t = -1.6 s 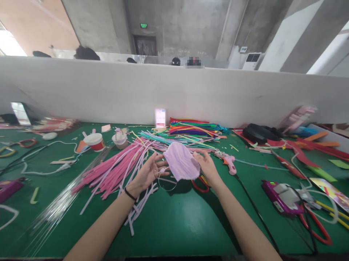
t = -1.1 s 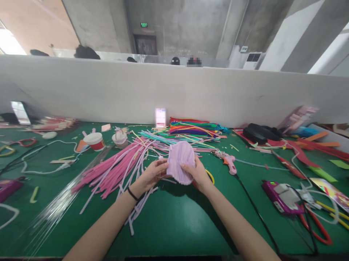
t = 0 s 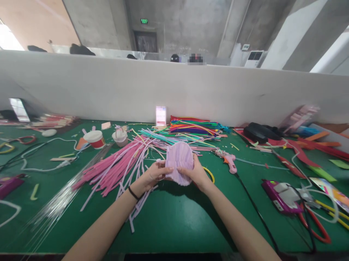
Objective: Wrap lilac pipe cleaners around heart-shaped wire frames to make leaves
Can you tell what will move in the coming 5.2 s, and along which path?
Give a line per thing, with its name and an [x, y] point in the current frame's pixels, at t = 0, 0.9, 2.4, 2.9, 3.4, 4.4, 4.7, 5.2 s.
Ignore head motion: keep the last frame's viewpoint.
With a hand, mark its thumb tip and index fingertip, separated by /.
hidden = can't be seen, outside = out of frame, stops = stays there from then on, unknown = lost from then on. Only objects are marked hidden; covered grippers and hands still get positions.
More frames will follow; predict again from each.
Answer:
lilac pipe-cleaner leaf on wire frame: [179, 163] [175, 167] [175, 171] [165, 176] [163, 176] [164, 178] [163, 179] [166, 183]
scissors with red and yellow handles: [204, 174] [204, 174] [204, 174] [204, 174] [194, 171] [186, 167] [190, 161] [175, 157]
left hand: [175, 170]/[178, 165] [176, 177]/[177, 166] [171, 165]/[175, 162] [161, 156]/[169, 151] [160, 158]/[166, 150] [162, 161]/[166, 153] [164, 161]/[168, 156] [167, 163]/[167, 163]
right hand: [179, 169]/[185, 155] [180, 178]/[180, 158] [186, 161]/[184, 161] [184, 166]/[183, 161] [201, 176]/[203, 175] [189, 174]/[190, 169] [191, 168]/[194, 169] [177, 166]/[179, 164]

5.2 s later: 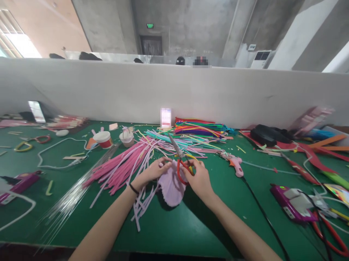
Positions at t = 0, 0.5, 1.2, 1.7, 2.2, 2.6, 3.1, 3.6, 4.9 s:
scissors with red and yellow handles: [182, 159] [182, 160] [165, 175] [165, 176] [164, 182] [162, 183] [158, 179] [156, 182] [163, 171]
left hand: [172, 165]/[173, 164] [156, 153]/[155, 149] [165, 151]/[170, 163] [168, 151]/[171, 163] [171, 152]/[172, 169] [168, 150]/[169, 165] [164, 146]/[166, 161] [165, 150]/[168, 164] [150, 156]/[163, 164]
right hand: [182, 168]/[184, 166] [185, 169]/[186, 164] [180, 172]/[179, 168] [180, 172]/[179, 178] [174, 173]/[172, 186] [176, 173]/[173, 188] [181, 185]/[171, 193] [176, 172]/[172, 184] [172, 179]/[174, 174]

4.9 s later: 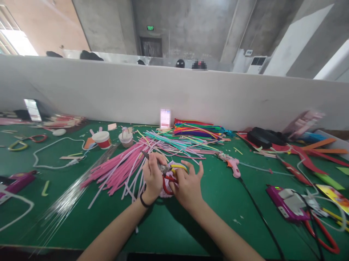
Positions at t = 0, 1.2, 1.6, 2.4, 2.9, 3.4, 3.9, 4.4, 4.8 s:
lilac pipe-cleaner leaf on wire frame: [170, 181] [174, 183] [188, 176] [181, 176] [172, 168] [175, 173] [175, 176] [175, 178] [173, 180]
scissors with red and yellow handles: [165, 170] [190, 163] [211, 159] [201, 161] [196, 162] [194, 163] [195, 163] [195, 164] [192, 165]
left hand: [151, 156]/[164, 164] [176, 166]/[174, 165] [151, 148]/[159, 147] [167, 157]/[175, 148] [156, 152]/[163, 144] [160, 157]/[168, 146] [157, 155]/[171, 147] [166, 156]/[176, 153] [171, 161]/[173, 162]
right hand: [172, 178]/[173, 174] [190, 170]/[191, 165] [201, 163]/[203, 158] unknown

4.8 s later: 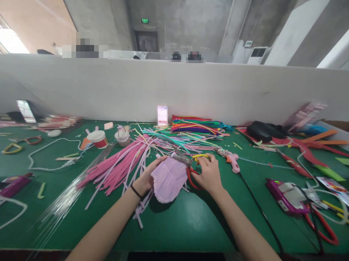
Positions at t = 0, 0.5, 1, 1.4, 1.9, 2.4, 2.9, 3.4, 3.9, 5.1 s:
left hand: [168, 159]/[170, 160] [170, 158]/[173, 154] [170, 157]/[174, 154] [169, 157]/[171, 155] [170, 158]/[173, 155] [169, 156]/[173, 153] [166, 157]/[168, 157] [168, 159]/[171, 159] [167, 158]/[174, 155] [169, 158]/[172, 156]
right hand: [192, 169]/[195, 162] [190, 170]/[194, 163] [189, 170]/[193, 162] [190, 168]/[193, 162] [190, 167]/[193, 163] [192, 166]/[195, 166] [198, 166]/[200, 161] [196, 170]/[196, 164] [196, 168]/[197, 164] [198, 161]/[200, 162]

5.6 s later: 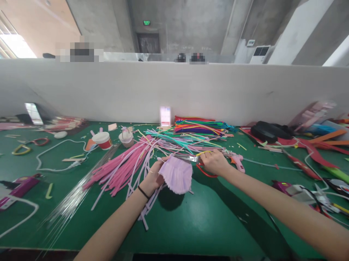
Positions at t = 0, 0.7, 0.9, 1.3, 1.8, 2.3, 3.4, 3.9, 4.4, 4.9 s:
lilac pipe-cleaner leaf on wire frame: [176, 175] [178, 176] [179, 178] [182, 180] [182, 181] [182, 181] [184, 183] [187, 188] [175, 159] [175, 162]
scissors with red and yellow handles: [196, 159] [197, 159] [197, 160] [196, 160] [196, 160] [197, 161] [201, 173] [204, 176] stops
left hand: [172, 159]/[175, 158] [173, 159]/[178, 156] [173, 160]/[175, 157] [174, 162]/[176, 157] [174, 162]/[174, 159] [174, 162]/[174, 161] [174, 163]/[176, 158] [171, 162]/[177, 160] [158, 149]/[171, 151] [167, 157]/[169, 153]
right hand: [204, 158]/[204, 159] [200, 162]/[204, 158] [199, 163]/[204, 158] [201, 162]/[203, 156] [201, 162]/[202, 158] [201, 160]/[204, 160] [202, 173]/[207, 172] [181, 166]/[181, 166] [192, 156]/[191, 157] [190, 161]/[189, 164]

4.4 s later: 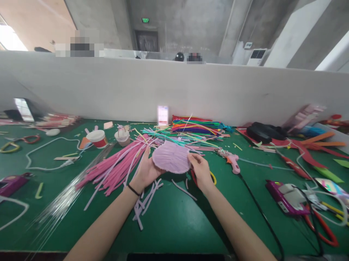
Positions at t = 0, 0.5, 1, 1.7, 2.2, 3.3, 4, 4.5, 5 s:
left hand: [155, 148]/[167, 151] [163, 156]/[166, 153] [162, 156]/[165, 152] [159, 152]/[161, 149] stops
right hand: [189, 155]/[187, 156] [186, 160]/[186, 163] [187, 158]/[186, 163] [187, 159]/[185, 160] [186, 160]/[184, 160] [189, 158]/[187, 159] [188, 159]/[186, 160] [188, 159]/[188, 161] [187, 160]/[186, 163]

